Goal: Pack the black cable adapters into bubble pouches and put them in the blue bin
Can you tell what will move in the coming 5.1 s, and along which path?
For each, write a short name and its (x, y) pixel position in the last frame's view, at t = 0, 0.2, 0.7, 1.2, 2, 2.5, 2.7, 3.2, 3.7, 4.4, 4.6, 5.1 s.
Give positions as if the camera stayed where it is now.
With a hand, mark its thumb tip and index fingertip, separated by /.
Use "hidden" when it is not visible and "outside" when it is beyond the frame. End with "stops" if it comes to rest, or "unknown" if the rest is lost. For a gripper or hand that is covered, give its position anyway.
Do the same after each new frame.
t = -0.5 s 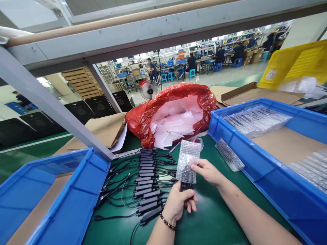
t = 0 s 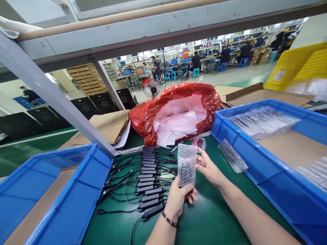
black cable adapter: (186, 177) (178, 172) (172, 173) (178, 174) (186, 175) (226, 153) (227, 152) (226, 152) (228, 159) stops
clear bubble pouch: (187, 165) (176, 162) (167, 168) (176, 172) (185, 174) (226, 151) (226, 151) (225, 151) (227, 158) stops
black cable adapter: (152, 212) (152, 212) (152, 212) (152, 212) (152, 212) (152, 212) (152, 212) (152, 212) (154, 217) (178, 190) (178, 194) (165, 186)
left hand: (193, 183)/(190, 179) (186, 177)/(185, 175) (168, 169)/(168, 166) (180, 175)/(179, 169) (195, 183)/(190, 174) (196, 183)/(191, 182) (198, 185)/(193, 185) outside (155, 221)/(160, 215) (176, 173)/(188, 186) (177, 175)/(187, 190) (164, 171)/(166, 176)
right hand: (194, 168)/(190, 151) (184, 190)/(180, 163) (183, 189)/(176, 170) (185, 180)/(178, 168) (186, 176)/(183, 171) (226, 155)/(221, 153) (230, 156)/(224, 153) (225, 160)/(222, 153) (174, 193)/(175, 198) (182, 175)/(180, 176) (191, 158)/(189, 161) (176, 179)/(175, 184)

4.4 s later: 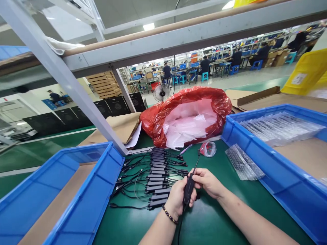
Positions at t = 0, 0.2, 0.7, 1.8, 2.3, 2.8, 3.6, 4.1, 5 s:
black cable adapter: (189, 190) (188, 193) (174, 185) (184, 185) (185, 188) (183, 188) (179, 185) (181, 186) (195, 192)
left hand: (186, 174)/(198, 188) (186, 176)/(197, 192) (175, 171)/(177, 176) (190, 180)/(190, 182) (191, 180)/(192, 184) (192, 183)/(191, 184) (187, 177)/(185, 183) (186, 176)/(186, 179) (207, 203)/(205, 203)
right hand: (192, 176)/(190, 177) (201, 160)/(199, 164) (186, 179)/(185, 185) (189, 177)/(189, 185) (189, 178)/(189, 181) (188, 179)/(189, 179) (187, 179)/(191, 182) (195, 170)/(197, 170) (197, 174)/(197, 189)

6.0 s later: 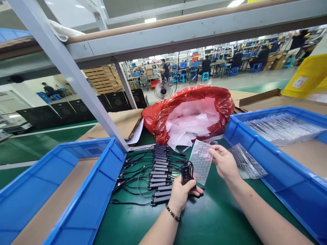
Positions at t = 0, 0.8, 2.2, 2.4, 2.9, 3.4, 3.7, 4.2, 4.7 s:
black cable adapter: (187, 176) (201, 185) (186, 175) (182, 174) (183, 172) (187, 175) (188, 177) (185, 175) (183, 170)
clear bubble pouch: (201, 161) (207, 157) (180, 168) (177, 166) (179, 168) (186, 173) (186, 175) (184, 174) (181, 168)
left hand: (196, 177)/(194, 178) (208, 196)/(207, 195) (180, 168)/(183, 167) (177, 167)/(180, 166) (183, 169)/(185, 168) (182, 169)/(184, 167) (183, 168)/(184, 166) (183, 170)/(181, 167) (187, 173)/(184, 167)
right hand: (209, 150)/(209, 149) (206, 159)/(203, 160) (193, 184)/(186, 164) (190, 187)/(184, 166) (189, 183)/(187, 166) (193, 185)/(185, 171) (193, 181)/(185, 173) (190, 184)/(185, 168) (197, 176)/(188, 166)

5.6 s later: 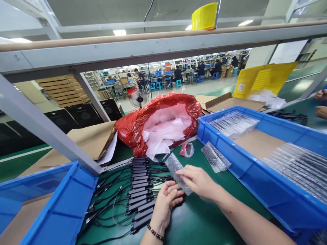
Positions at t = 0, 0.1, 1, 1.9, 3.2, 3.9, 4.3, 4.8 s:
black cable adapter: (179, 175) (191, 167) (210, 154) (210, 161) stops
clear bubble pouch: (178, 173) (190, 165) (209, 153) (209, 160) stops
black cable adapter: (143, 221) (143, 221) (143, 221) (143, 221) (161, 190) (160, 185) (161, 190) (171, 192)
left hand: (178, 188)/(175, 183) (177, 188)/(175, 185) (180, 191)/(180, 191) outside (156, 189)/(158, 183) (158, 184)/(158, 181) (161, 182)/(160, 183) (177, 188)/(175, 188)
right hand: (184, 176)/(177, 175) (194, 167)/(188, 165) (210, 160)/(208, 157) (165, 206)/(166, 210) (184, 167)/(181, 162) (164, 203)/(170, 209) (174, 188)/(172, 191) (176, 182)/(174, 186)

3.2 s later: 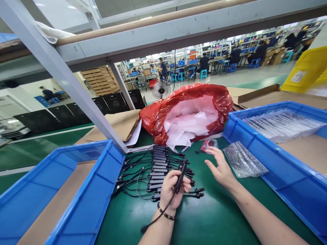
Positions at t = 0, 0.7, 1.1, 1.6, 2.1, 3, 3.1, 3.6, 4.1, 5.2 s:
black cable adapter: (180, 178) (179, 174) (179, 178) (189, 182) (192, 188) (197, 192) (197, 191) (197, 191) (180, 181) (188, 176)
left hand: (178, 176)/(180, 171) (180, 172)/(179, 169) (182, 171)/(180, 171) (197, 180)/(195, 180) (198, 182)/(197, 183) (207, 189)/(202, 192) (206, 189)/(201, 191) (208, 191)/(203, 192) (182, 170)/(184, 172) (197, 181)/(195, 182)
right hand: (207, 161)/(204, 156) (184, 190)/(188, 197) (194, 179)/(191, 182) (197, 174)/(195, 177) (195, 176)/(197, 177) (213, 154)/(210, 154) (209, 156)/(206, 154) (209, 156)/(207, 158) (187, 184)/(192, 183) (191, 144)/(191, 143)

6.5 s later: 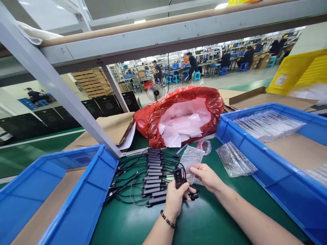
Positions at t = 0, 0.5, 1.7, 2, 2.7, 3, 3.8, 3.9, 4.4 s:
black cable adapter: (179, 180) (191, 184) (173, 177) (178, 176) (184, 177) (206, 164) (229, 152) (229, 151) (227, 154)
clear bubble pouch: (191, 163) (192, 164) (168, 171) (175, 174) (182, 175) (205, 162) (228, 150) (228, 150) (226, 152)
left hand: (191, 182)/(189, 183) (200, 196)/(198, 193) (172, 172)/(175, 170) (183, 178)/(184, 173) (195, 186)/(193, 178) (194, 183)/(192, 181) (226, 162)/(225, 158) stops
right hand: (192, 167)/(188, 168) (194, 165)/(193, 165) (186, 189)/(177, 170) (185, 182)/(182, 165) (185, 183)/(183, 178) (208, 165)/(204, 152) (231, 158)/(230, 150) (233, 159)/(233, 150) (227, 153)/(234, 148)

